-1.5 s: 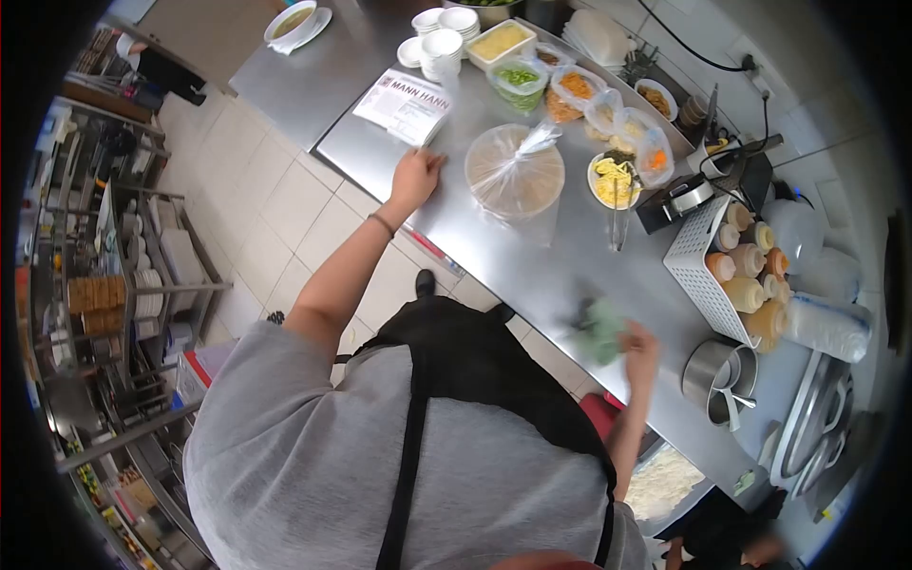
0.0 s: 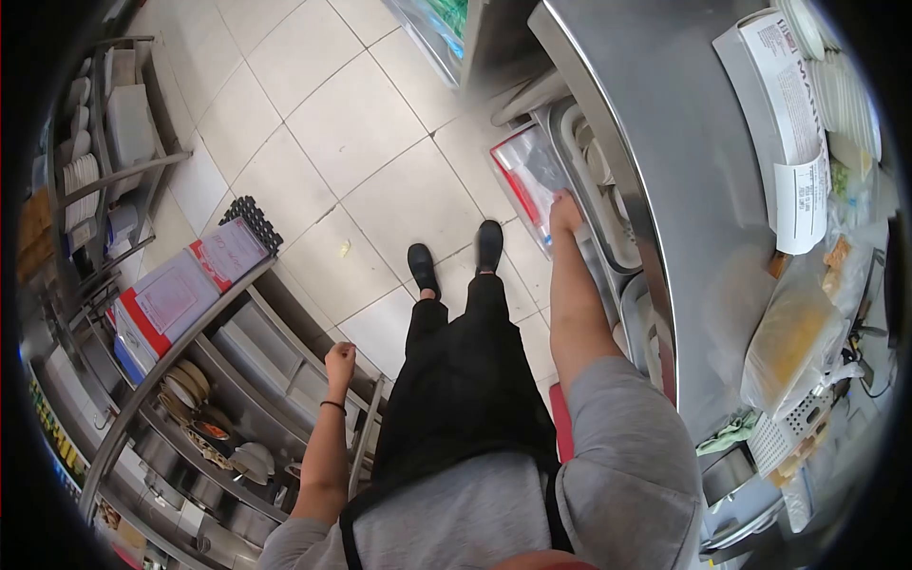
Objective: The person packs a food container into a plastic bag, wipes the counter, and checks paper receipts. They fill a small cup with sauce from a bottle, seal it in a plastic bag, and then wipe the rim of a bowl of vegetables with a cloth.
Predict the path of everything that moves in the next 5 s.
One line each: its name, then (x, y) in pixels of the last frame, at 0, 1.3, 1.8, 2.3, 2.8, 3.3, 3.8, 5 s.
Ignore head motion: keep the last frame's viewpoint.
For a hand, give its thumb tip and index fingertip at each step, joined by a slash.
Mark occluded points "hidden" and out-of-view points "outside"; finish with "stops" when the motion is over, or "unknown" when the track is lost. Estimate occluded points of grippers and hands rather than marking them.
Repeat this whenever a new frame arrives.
large translucent plastic bag: (534, 174) (657, 552) (789, 503) (821, 481) hidden hidden (729, 427) (764, 409)
round food container tied in plastic: (791, 335) (791, 335) (791, 335) (791, 335) (791, 335) (791, 335) (791, 335) (794, 449)
left hand: (352, 343)/(352, 342) outside unknown
right hand: (557, 195)/(558, 190) (686, 517)/(699, 488) (785, 502)/(786, 482) (772, 499)/(773, 498) unknown

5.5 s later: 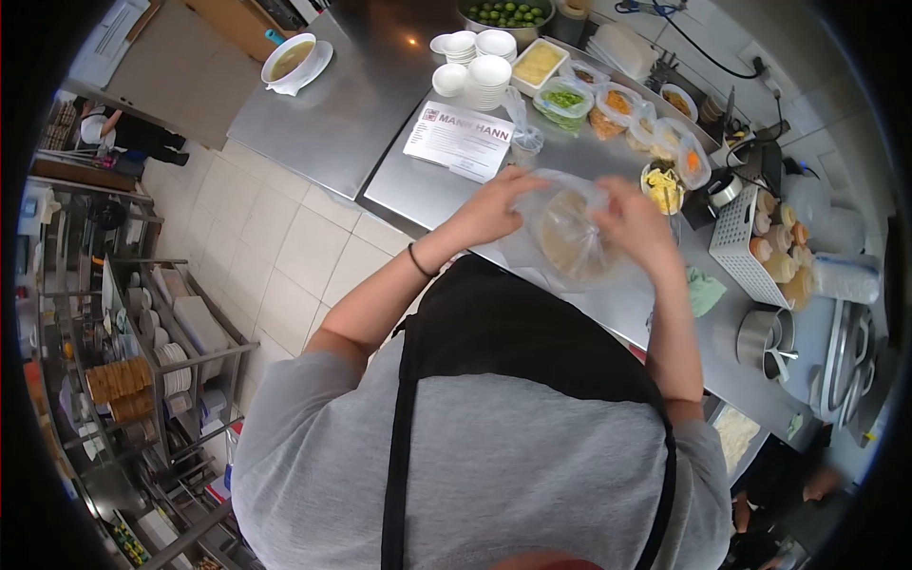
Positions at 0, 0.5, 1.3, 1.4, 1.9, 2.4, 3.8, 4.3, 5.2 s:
large translucent plastic bag: (549, 239) (532, 245) (526, 249) (531, 248) (545, 260) (580, 244) (596, 248) (587, 248) (583, 256)
round food container tied in plastic: (576, 235) (555, 242) (555, 242) (555, 242) hidden hidden hidden hidden hidden
white Mann Hann takeout box: (459, 141) (451, 140) (444, 147) (436, 142) (561, 211) (587, 242) (599, 250) stops
small tied condiment bag: (526, 138) (526, 138) (526, 138) (526, 138) (526, 138) (526, 138) (573, 203) (518, 180) hidden
left hand: (517, 208)/(552, 178) (486, 256)/(498, 245) (485, 260)/(495, 249) (482, 254)/(493, 240) (497, 219)/(508, 191) (529, 223)/(552, 199) (527, 203)/(522, 147) (522, 197)/(535, 148) (530, 239)/(547, 196)
right hand: (594, 208)/(600, 189) (471, 139)/(477, 120) (455, 144)/(465, 122) (446, 138)/(453, 111) (598, 223)/(598, 170) (600, 221)/(601, 199) (586, 224)/(568, 166) (514, 196)/(506, 186) (603, 265)/(614, 263)

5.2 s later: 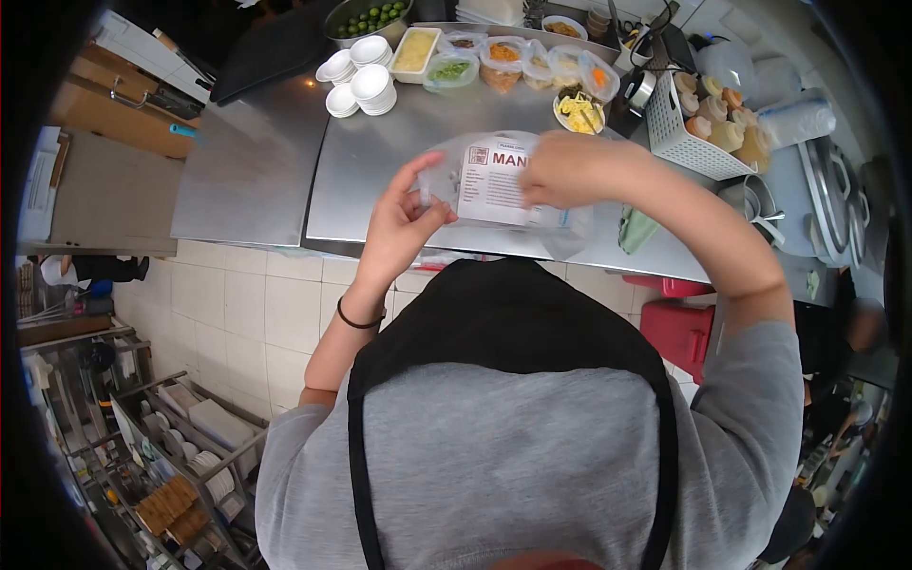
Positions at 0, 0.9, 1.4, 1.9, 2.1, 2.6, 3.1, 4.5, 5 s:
green cleaning cloth: (636, 228) (636, 228) (636, 228) (636, 228) (636, 228) (646, 177) (568, 189) (316, 217) (562, 163)
large translucent plastic bag: (506, 197) (511, 180) (522, 191) (531, 182) (471, 193) (244, 188) (250, 45) (262, 43) (262, 43)
white Mann Hann takeout box: (510, 182) (510, 182) (510, 182) (556, 183) (501, 188) (243, 186) (247, 43) hidden hidden
brown clothespin: (420, 162) (420, 162) (420, 162) (420, 162) (420, 162) (420, 162) (420, 162) (317, 158) (444, 126)
left hand: (446, 202)/(445, 156) (520, 207)/(534, 190) (497, 211)/(508, 195) (519, 171)/(519, 141) (424, 170)/(422, 140) (180, 121)/(185, 111) (218, 11)/(219, 12) (317, 164)/(313, 157) (446, 129)/(439, 123)
right hand: (531, 197)/(544, 192) (617, 188)/(616, 187) (612, 204)/(598, 203) (633, 159)/(629, 132) (657, 166)/(659, 155) (629, 188)/(649, 176) (581, 214)/(607, 203) (327, 237)/(311, 213) (543, 175)/(556, 153)

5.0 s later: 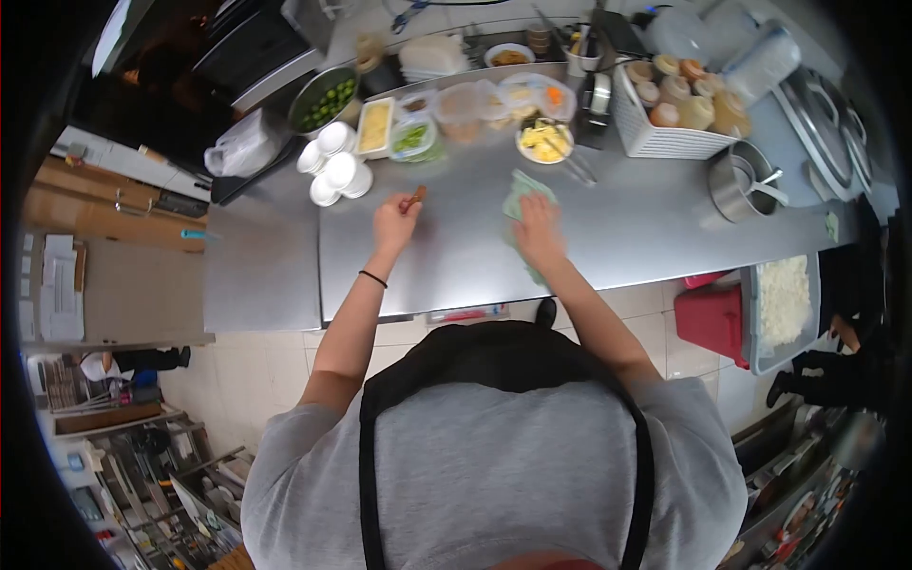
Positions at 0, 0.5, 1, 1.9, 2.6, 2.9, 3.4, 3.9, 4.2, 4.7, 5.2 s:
green cleaning cloth: (527, 207) (584, 217) (645, 231) (636, 244) (636, 244) (636, 244) (636, 244) (636, 244) (636, 244) (636, 244) (623, 241)
left hand: (417, 200)/(410, 196) (408, 170)/(401, 167) outside outside outside outside stops
right hand: (521, 218)/(527, 192) (750, 273)/(754, 272) (649, 193)/(657, 191) (621, 117)/(623, 95) outside outside outside outside outside outside outside

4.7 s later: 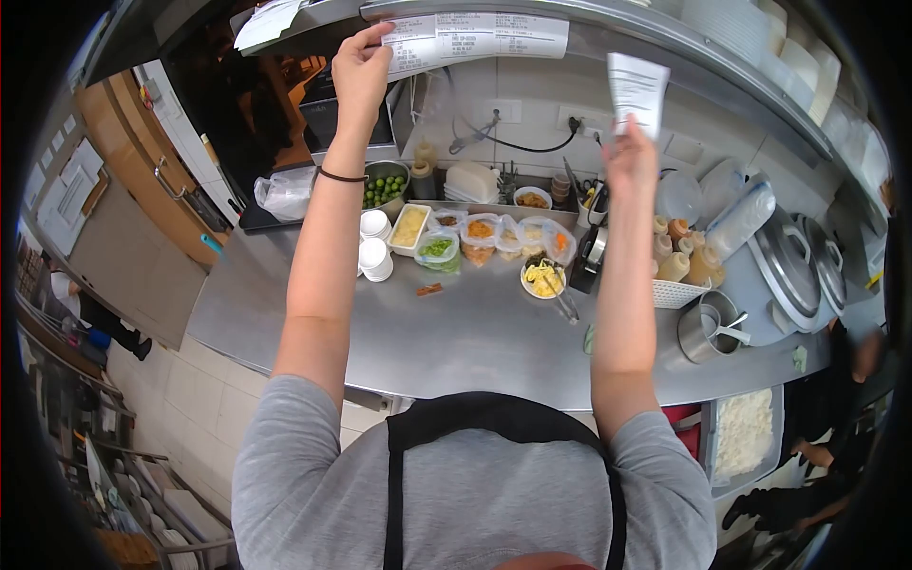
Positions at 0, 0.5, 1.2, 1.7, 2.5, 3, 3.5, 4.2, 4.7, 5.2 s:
green cleaning cloth: (589, 339) (588, 360) (588, 371) (608, 339) stops
white paper receipt: (409, 46) (409, 45) (399, 41) (392, 37) stops
white paper receipt: (637, 94) (541, 45) stops
small clear sauce cup: hidden hidden hidden hidden hidden (588, 243) (522, 291) (525, 273) (522, 276) (538, 272)
small clear cup lid: hidden hidden hidden hidden hidden (590, 236) (496, 265) stops
large squeeze bottle of brown sauce: (705, 262) (705, 262) (705, 262) (705, 262) (705, 262) (705, 262) (707, 259) (614, 245) (601, 239) (640, 232)
left hand: (387, 47)/(390, 26) (388, 44)/(390, 23) (381, 138)/(385, 124) (400, 244)/(405, 237) (416, 242)/(416, 241) (574, 231)/(585, 230) (507, 269)/(521, 270) (507, 252)/(525, 256) (507, 255)/(524, 259) (516, 250)/(539, 254)
right hand: (632, 112)/(630, 109) (596, 85)/(602, 81) (595, 371)/(596, 359) (656, 214)/(653, 212) (657, 173)/(652, 158) (588, 249)/(608, 228) (701, 258)/(728, 242) (617, 252)/(591, 222) (594, 245)/(562, 234) (635, 255)/(650, 211)

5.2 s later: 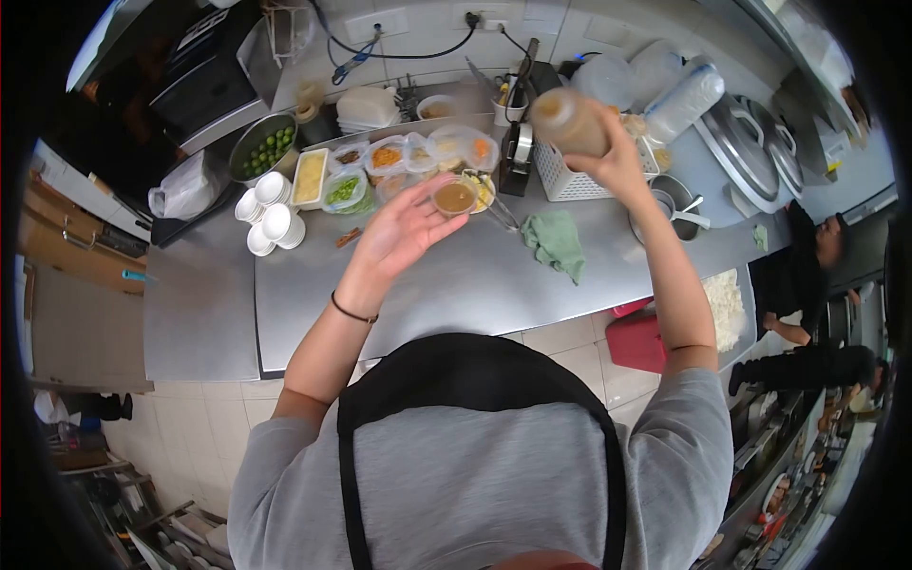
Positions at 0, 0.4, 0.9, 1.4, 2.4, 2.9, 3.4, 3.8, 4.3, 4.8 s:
small clear sauce cup: (455, 198) (439, 206) (447, 227) (441, 230) (414, 265) (407, 263) stops
small clear cup lid: (400, 204) (400, 204) (400, 204) (421, 228) (416, 262) (406, 261) stops
large squeeze bottle of brown sauce: (573, 125) (666, 132) (649, 152) stops
small clear plastic bag: hidden hidden hidden hidden (705, 86) (725, 66) (580, 94) (430, 156) (392, 212) (295, 207)
left hand: (421, 179)/(452, 174) (413, 193)/(441, 187) (419, 213)/(439, 204) (414, 220)/(425, 218) (417, 259)/(412, 249) (402, 227)/(399, 220) (458, 223)/(456, 201) (432, 213)/(432, 200) (377, 222)/(368, 214) (305, 225)/(308, 224)
right hand: (573, 153)/(583, 100) (646, 122)/(687, 113) (484, 212)/(497, 167) (433, 246)/(444, 189) (691, 83)/(699, 84) (748, 52)/(747, 50) (570, 70)/(568, 71) (439, 178)/(434, 165) (418, 204)/(427, 197) (386, 251)/(392, 233)

